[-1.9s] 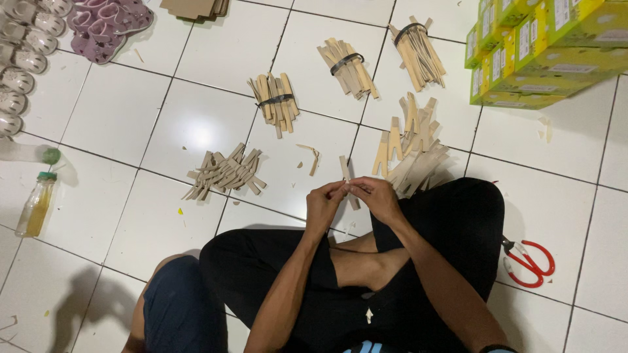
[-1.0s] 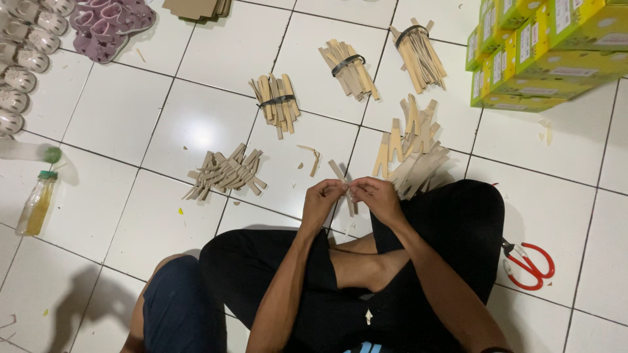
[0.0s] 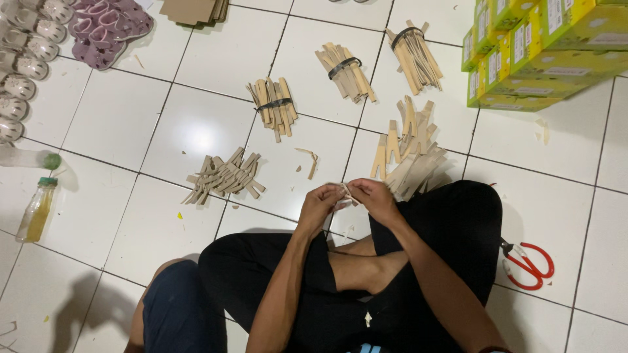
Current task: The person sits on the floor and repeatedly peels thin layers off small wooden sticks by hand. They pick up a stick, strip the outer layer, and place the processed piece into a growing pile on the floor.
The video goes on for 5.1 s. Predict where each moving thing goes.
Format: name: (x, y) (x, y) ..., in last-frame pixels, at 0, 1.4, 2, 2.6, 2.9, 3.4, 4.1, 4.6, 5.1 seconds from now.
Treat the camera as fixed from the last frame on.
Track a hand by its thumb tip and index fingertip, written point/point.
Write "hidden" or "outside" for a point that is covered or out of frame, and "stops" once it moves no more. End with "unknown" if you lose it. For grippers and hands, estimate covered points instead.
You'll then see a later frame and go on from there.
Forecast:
thin beige strip: (345, 191) (339, 201) (341, 198) (316, 160) (298, 166) (296, 177) stops
thin beige strip: hidden hidden hidden hidden hidden (355, 114) (336, 154) (311, 199) (310, 202)
left hand: (342, 190)/(346, 190) (337, 201)/(341, 200) (339, 201)/(339, 197) (304, 183)/(293, 176) (299, 185)/(289, 179) (299, 187)/(297, 183) (307, 187)/(306, 184) (307, 203)/(311, 199) (310, 202)/(311, 198)
right hand: (347, 188)/(342, 187) (329, 194)/(328, 198) (327, 189)/(330, 191) (294, 156)/(302, 148) (312, 129)/(318, 129) (340, 123)/(351, 110) (330, 156)/(333, 158) (303, 200)/(305, 195) (304, 199)/(304, 195)

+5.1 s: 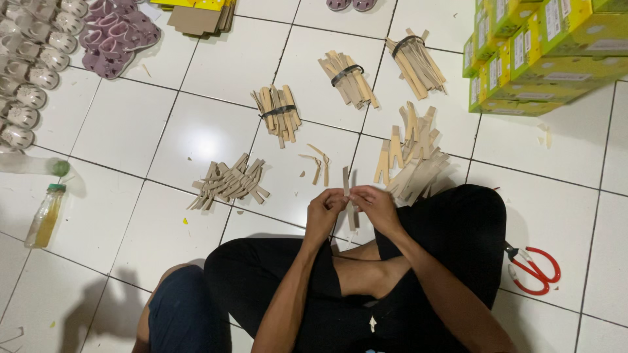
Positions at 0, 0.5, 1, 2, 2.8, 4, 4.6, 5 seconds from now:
thin beige strip: (348, 196) (351, 201) (350, 202) (347, 202) (345, 206) (344, 207) (345, 206) (350, 213)
left hand: (346, 197)/(347, 191) (349, 199)/(352, 195) (347, 199)/(345, 195) (349, 202)/(348, 199) (345, 200)/(343, 200) (351, 211)/(349, 205) (347, 204)/(355, 204) (352, 210)/(359, 211)
right hand: (341, 189)/(341, 183) (343, 195)/(345, 188) (342, 192)/(338, 189) (339, 196)/(338, 194) (336, 196)/(336, 197) (336, 201)/(335, 188) (342, 195)/(335, 195) (342, 200)/(341, 200)

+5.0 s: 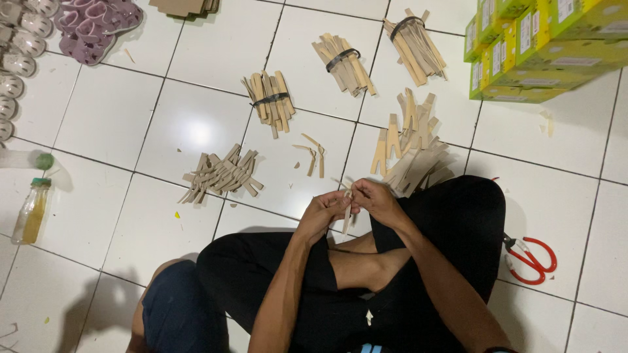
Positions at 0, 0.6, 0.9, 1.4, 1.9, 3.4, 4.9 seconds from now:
thin beige strip: (312, 153) (312, 153) (312, 153) (312, 153) (301, 146) (327, 193) (337, 196)
thin beige strip: (348, 199) (347, 195) (348, 197) (340, 151) (339, 143) stops
forked flat beige piece: (380, 151) (380, 151) (380, 151) (380, 151) (380, 151) (342, 197) (348, 199)
left hand: (350, 196)/(357, 197) (351, 194)/(354, 192) (349, 195)/(358, 194) (318, 161)/(309, 156) (305, 148)/(301, 150) (325, 187)/(328, 185) (335, 197)/(338, 192)
right hand: (340, 186)/(339, 186) (343, 178)/(334, 184) (342, 189)/(336, 188) (326, 146)/(332, 150) (378, 113)/(385, 107) (326, 194)/(325, 186) (334, 197)/(343, 193)

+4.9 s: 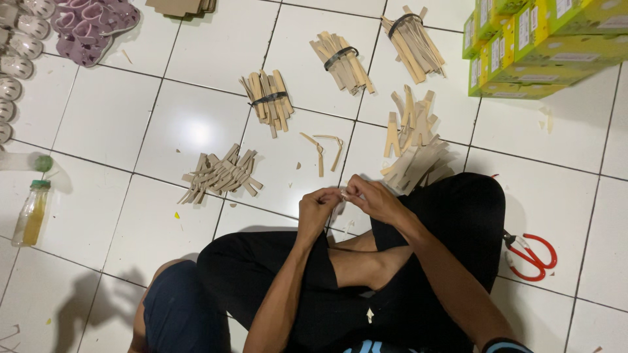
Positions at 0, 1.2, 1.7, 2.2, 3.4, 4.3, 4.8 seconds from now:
thin beige strip: (341, 194) (339, 194) (342, 190) (345, 194) (336, 178) (348, 187) (333, 186)
forked flat beige piece: (351, 197) (355, 202) (350, 189) (356, 196) (342, 181) (356, 184) (334, 186)
left hand: (339, 195)/(341, 190) (339, 186)/(339, 183) (354, 187)/(338, 173) (349, 191)/(351, 188) (338, 172)/(338, 172) (353, 184)/(353, 183) (329, 174)/(335, 175)
right hand: (338, 195)/(347, 191) (342, 185)/(341, 179) (345, 174)/(348, 169) (343, 172)/(345, 169) (340, 166)/(341, 168) (348, 161)/(345, 161) (331, 177)/(334, 177)

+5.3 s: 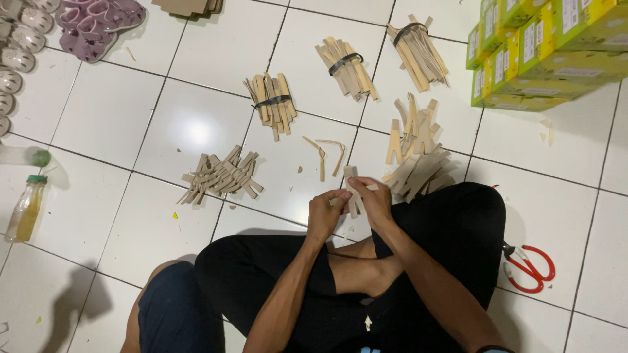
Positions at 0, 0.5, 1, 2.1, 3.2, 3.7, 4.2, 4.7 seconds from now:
thin beige strip: (347, 194) (339, 187) (337, 188) (348, 193) (341, 189) (345, 190) (357, 187) (359, 190)
thin beige strip: (321, 152) (321, 152) (321, 152) (321, 152) (321, 152) (321, 152) (321, 153) (329, 175)
forked flat beige piece: (353, 191) (344, 187) (338, 188) (354, 189) (337, 187) (340, 188) (361, 180) (350, 185)
left hand: (350, 192)/(350, 191) (341, 184)/(345, 187) (333, 181)/(337, 183) (350, 193)/(346, 188) (334, 182)/(337, 185) (339, 185)/(338, 186) (340, 164)/(332, 169) (330, 173)/(330, 174)
right hand: (344, 170)/(342, 172) (341, 174)/(340, 170) (335, 178)/(335, 175) (344, 172)/(340, 173) (337, 180)/(337, 179) (335, 181)/(338, 170) (355, 167)/(354, 164) (341, 176)/(344, 168)

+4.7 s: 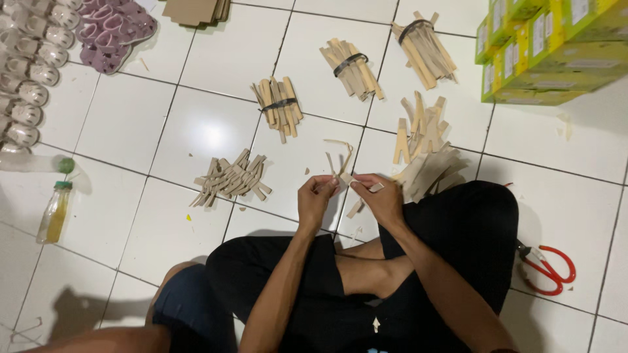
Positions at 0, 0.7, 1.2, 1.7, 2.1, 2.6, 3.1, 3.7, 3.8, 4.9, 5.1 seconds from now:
thin beige strip: (365, 191) (360, 204) (364, 204) (367, 205) (367, 205) (366, 205) (366, 205) (366, 210) (366, 210) (358, 204) (356, 201)
thin beige strip: (336, 176) (340, 191) (343, 192) (341, 194) (344, 193) (341, 193) (342, 194) (344, 197) (344, 197) (343, 202) (339, 198)
forked flat beige piece: (356, 186) (352, 199) (355, 200) (358, 202) (358, 201) (357, 201) (357, 201) (357, 199) (357, 199) (353, 206) (351, 204)
left hand: (336, 175)/(337, 176) (337, 189)/(340, 187) (341, 192)/(341, 191) (339, 190)/(342, 189) (340, 193)/(341, 190) (337, 189)/(340, 188) (339, 190)/(343, 187) (342, 193)/(343, 190) (344, 194)/(344, 189) (337, 188)/(339, 190) (331, 184)/(333, 182)
right hand: (346, 178)/(350, 170) (341, 189)/(345, 182) (343, 189)/(342, 180) (342, 192)/(341, 185) (345, 189)/(345, 182) (341, 188)/(341, 183) (341, 189)/(340, 184) (341, 197)/(342, 191) (343, 194)/(347, 190) (341, 186)/(342, 182) (340, 190)/(341, 186)

